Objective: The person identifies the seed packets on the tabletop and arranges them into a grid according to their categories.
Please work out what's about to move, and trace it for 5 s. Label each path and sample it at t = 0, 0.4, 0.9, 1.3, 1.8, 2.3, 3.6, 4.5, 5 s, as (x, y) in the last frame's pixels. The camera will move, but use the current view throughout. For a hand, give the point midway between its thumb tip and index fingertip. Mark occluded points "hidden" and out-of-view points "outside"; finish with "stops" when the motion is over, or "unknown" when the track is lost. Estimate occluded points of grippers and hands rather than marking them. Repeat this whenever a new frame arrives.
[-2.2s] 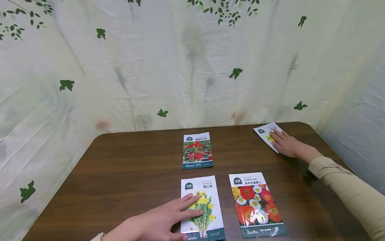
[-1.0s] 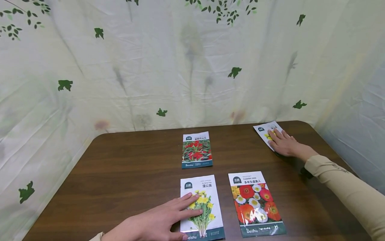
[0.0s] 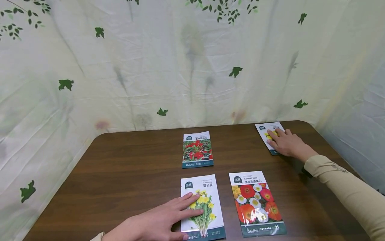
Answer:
white seed packet with yellow flowers: (274, 137) (274, 137) (275, 138) (274, 138) (273, 139) (270, 140) (263, 142) (258, 142) (255, 142)
right hand: (262, 137) (261, 136) (261, 137) (260, 137) (257, 139) (254, 140) (247, 142) unknown

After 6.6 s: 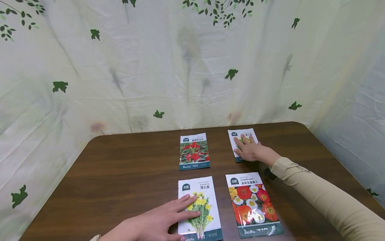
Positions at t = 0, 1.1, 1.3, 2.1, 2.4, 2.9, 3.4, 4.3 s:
white seed packet with yellow flowers: (245, 145) (239, 146) (238, 147) hidden hidden (230, 148) stops

